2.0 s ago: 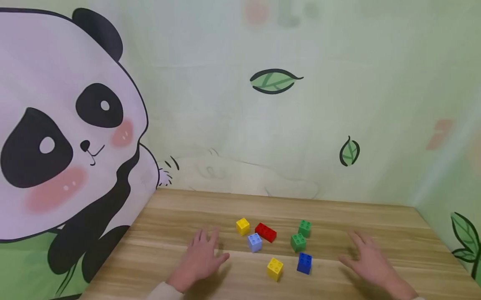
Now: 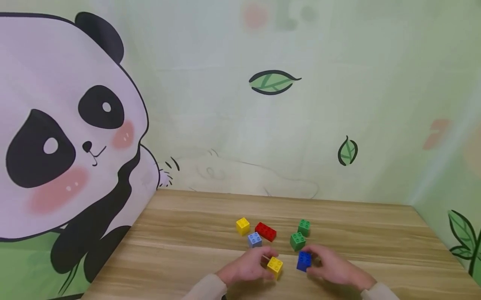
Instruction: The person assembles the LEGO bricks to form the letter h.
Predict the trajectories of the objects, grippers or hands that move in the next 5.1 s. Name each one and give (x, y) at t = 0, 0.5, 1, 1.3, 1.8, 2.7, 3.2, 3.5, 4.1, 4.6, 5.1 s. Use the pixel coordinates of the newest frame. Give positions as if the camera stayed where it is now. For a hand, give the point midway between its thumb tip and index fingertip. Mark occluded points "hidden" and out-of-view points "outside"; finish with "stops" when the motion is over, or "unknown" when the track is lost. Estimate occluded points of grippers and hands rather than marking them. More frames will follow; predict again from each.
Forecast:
dark blue square brick: (304, 262) (304, 261) (301, 257) (295, 255) (283, 256) (273, 259) stops
right hand: (294, 252) (293, 251) (290, 248) (285, 246) (274, 247) (265, 250) stops

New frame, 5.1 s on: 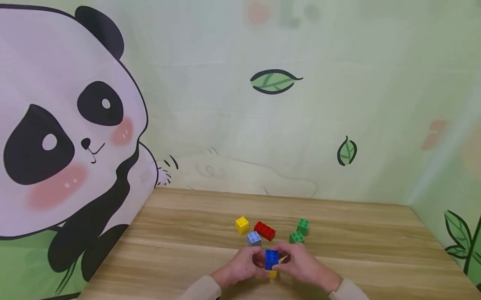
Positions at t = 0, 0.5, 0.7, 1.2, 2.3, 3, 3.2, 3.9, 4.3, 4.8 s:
yellow square brick: (272, 273) (273, 274) (272, 274) (272, 274) (239, 271) (210, 245) (208, 242) (204, 241) stops
dark blue square brick: (271, 259) (272, 259) (272, 259) (272, 259) (237, 256) (208, 233) (205, 230) stops
left hand: (264, 258) (265, 258) (264, 258) (266, 258) (236, 255) (208, 231) (205, 228) (205, 220) (218, 218) (243, 227)
right hand: (265, 252) (266, 252) (266, 251) (265, 252) (284, 248) (294, 242) (297, 241) (300, 238) (298, 236) (293, 233)

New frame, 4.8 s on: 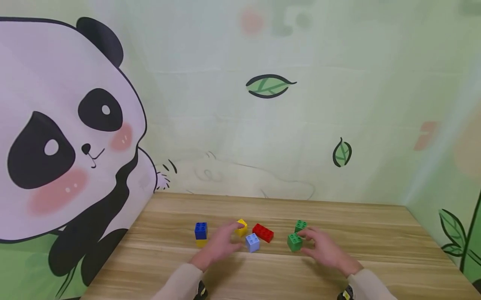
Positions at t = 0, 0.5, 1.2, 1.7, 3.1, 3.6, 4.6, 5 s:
light blue square brick: (253, 242) (253, 242) (253, 242) (253, 243) (263, 264) (266, 267) (271, 274) (272, 275)
green square brick: (295, 242) (294, 242) (295, 241) (295, 242) (285, 253) (276, 257) (269, 259) (269, 259)
left hand: (241, 229) (251, 233) (252, 234) (251, 237) (258, 254) (263, 257) (268, 255) (268, 256)
right hand: (291, 234) (288, 233) (286, 232) (286, 234) (276, 243) (267, 249) (260, 250) (261, 250)

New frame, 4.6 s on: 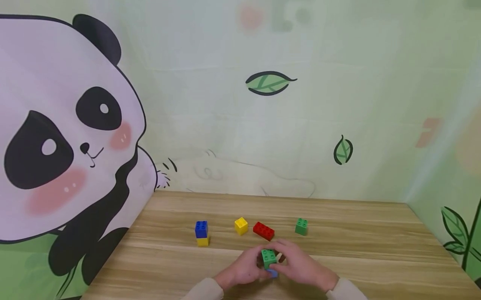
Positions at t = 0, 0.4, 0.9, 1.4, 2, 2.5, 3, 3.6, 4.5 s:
light blue square brick: (272, 272) (273, 273) (273, 273) (273, 273) (274, 273) (274, 273) (273, 274) (273, 274) (260, 270)
green square brick: (269, 257) (270, 257) (272, 257) (271, 259) (272, 259) (272, 259) (271, 259) (271, 259) (258, 255)
left hand: (269, 253) (268, 254) (267, 255) (268, 255) (268, 256) (268, 257) (268, 258) (268, 258) (256, 254)
right hand: (261, 248) (262, 249) (263, 248) (263, 249) (263, 249) (263, 249) (263, 249) (263, 251) (274, 246)

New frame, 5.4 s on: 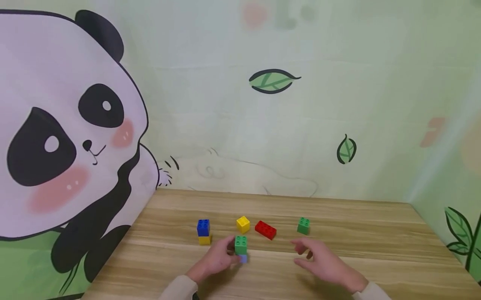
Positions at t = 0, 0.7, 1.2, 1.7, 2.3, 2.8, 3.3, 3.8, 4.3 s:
left hand: (240, 244) (238, 242) (238, 242) (238, 241) (234, 235) (220, 221) (210, 218) (208, 219) (207, 220)
right hand: (284, 243) (286, 245) (285, 246) (284, 247) (279, 244) (271, 235) (266, 226) (263, 224) (261, 223)

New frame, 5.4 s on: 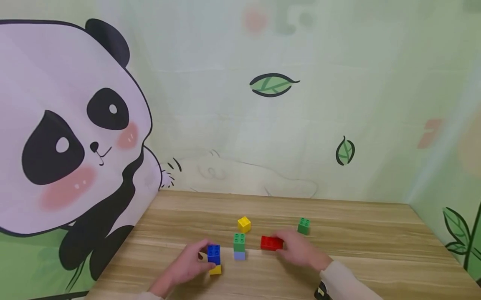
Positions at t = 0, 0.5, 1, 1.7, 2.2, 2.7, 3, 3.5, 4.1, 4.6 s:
yellow square brick: (216, 270) (236, 287) (251, 285) (261, 284) (266, 284) stops
dark blue square brick: (214, 254) (236, 270) (252, 268) (262, 267) (266, 267) (266, 267) (267, 268) (268, 270) stops
long red brick: (272, 243) (282, 245) (291, 245) (289, 247) (285, 256) (281, 260) (281, 259) (279, 259) (277, 259) (275, 261)
left hand: (217, 248) (237, 262) (252, 261) (261, 260) (265, 260) stops
right hand: (268, 237) (277, 238) (286, 238) (283, 241) (280, 250) (272, 251) (272, 251) (267, 251) (266, 252) (263, 253)

